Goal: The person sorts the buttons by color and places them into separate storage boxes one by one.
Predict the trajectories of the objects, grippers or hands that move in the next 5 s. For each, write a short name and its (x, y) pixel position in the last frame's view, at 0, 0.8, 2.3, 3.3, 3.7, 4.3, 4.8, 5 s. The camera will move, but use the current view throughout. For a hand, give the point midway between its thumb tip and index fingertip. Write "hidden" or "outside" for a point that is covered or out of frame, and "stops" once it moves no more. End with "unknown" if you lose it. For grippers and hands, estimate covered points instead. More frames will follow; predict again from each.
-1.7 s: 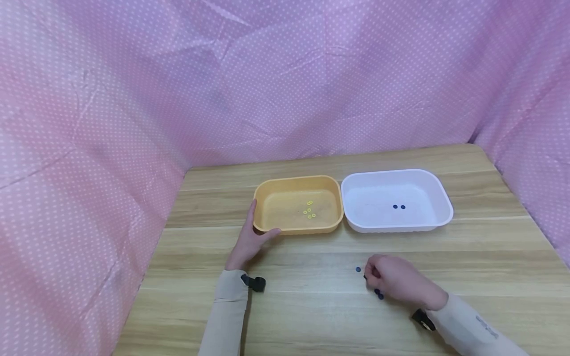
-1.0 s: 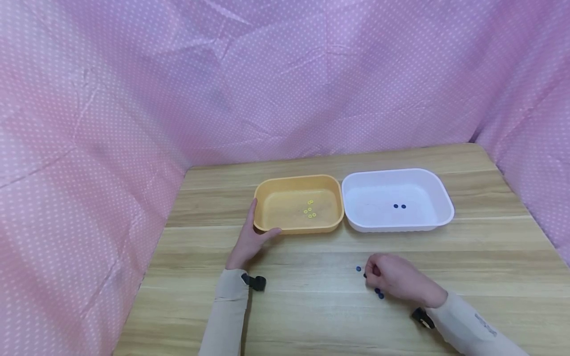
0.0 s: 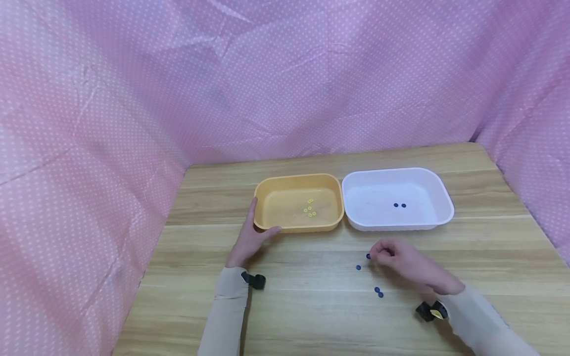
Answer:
small dark blue button: (369, 256) (383, 229) (394, 206) (392, 204) (390, 204) (387, 205) stops
right hand: (372, 260) (386, 233) (399, 209) (397, 208) (394, 208) (391, 210) (396, 210) (397, 210)

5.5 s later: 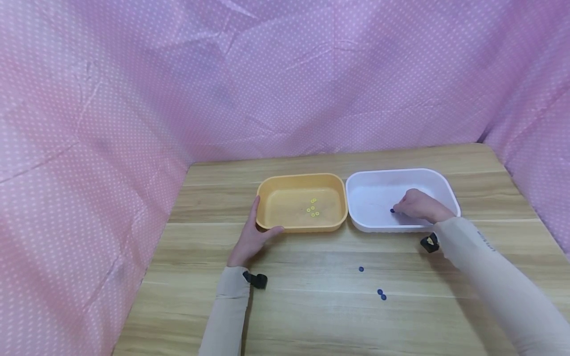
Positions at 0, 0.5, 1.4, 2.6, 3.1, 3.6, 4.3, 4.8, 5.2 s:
small dark blue button: (384, 297) (384, 297) (384, 297) (384, 297) (382, 294) hidden hidden hidden (379, 281)
right hand: (402, 212) (405, 211) (392, 240) (387, 298) (386, 297) (385, 298) (385, 297) (387, 295) (382, 285)

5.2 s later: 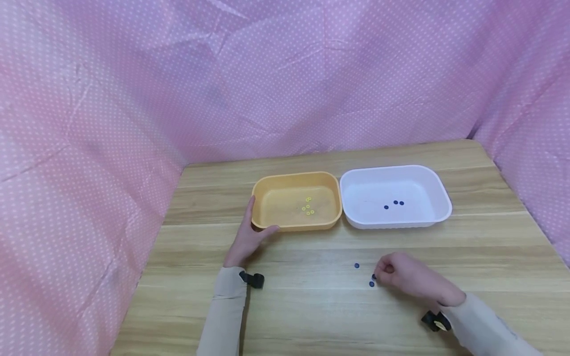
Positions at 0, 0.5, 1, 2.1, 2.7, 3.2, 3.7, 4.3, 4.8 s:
small dark blue button: (374, 277) (375, 264) (380, 252) (391, 223) (397, 202) (390, 197) (383, 202) stops
right hand: (377, 281) (378, 268) (384, 255) (396, 227) (402, 207) (396, 200) (388, 204) stops

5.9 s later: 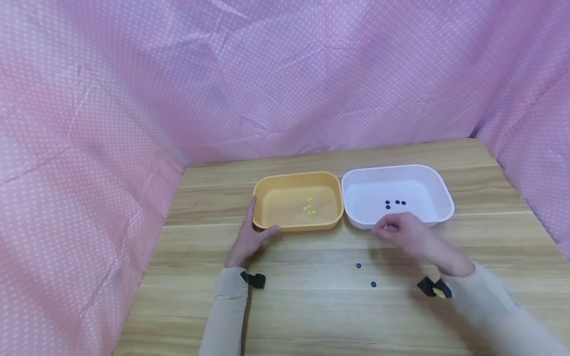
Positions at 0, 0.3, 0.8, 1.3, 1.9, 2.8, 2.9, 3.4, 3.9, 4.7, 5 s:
small dark blue button: (359, 266) (359, 266) (359, 266) (356, 267) (359, 261) (364, 254) (367, 249) (378, 239) (384, 234) (395, 221) (399, 214)
right hand: (374, 236) (362, 265) (361, 269) (356, 270) (359, 269) (366, 257) (369, 251) (381, 242) (388, 237) (400, 223) (404, 217)

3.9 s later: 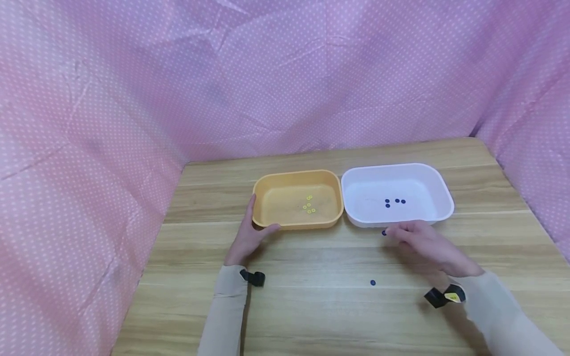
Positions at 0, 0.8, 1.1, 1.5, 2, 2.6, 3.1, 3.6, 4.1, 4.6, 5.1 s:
small dark blue button: (384, 232) (395, 220) (399, 213) (400, 204) (401, 196) (402, 187) (399, 188) (398, 193) stops
right hand: (388, 236) (400, 222) (404, 216) (406, 207) (407, 200) (407, 193) (404, 193) (405, 199) stops

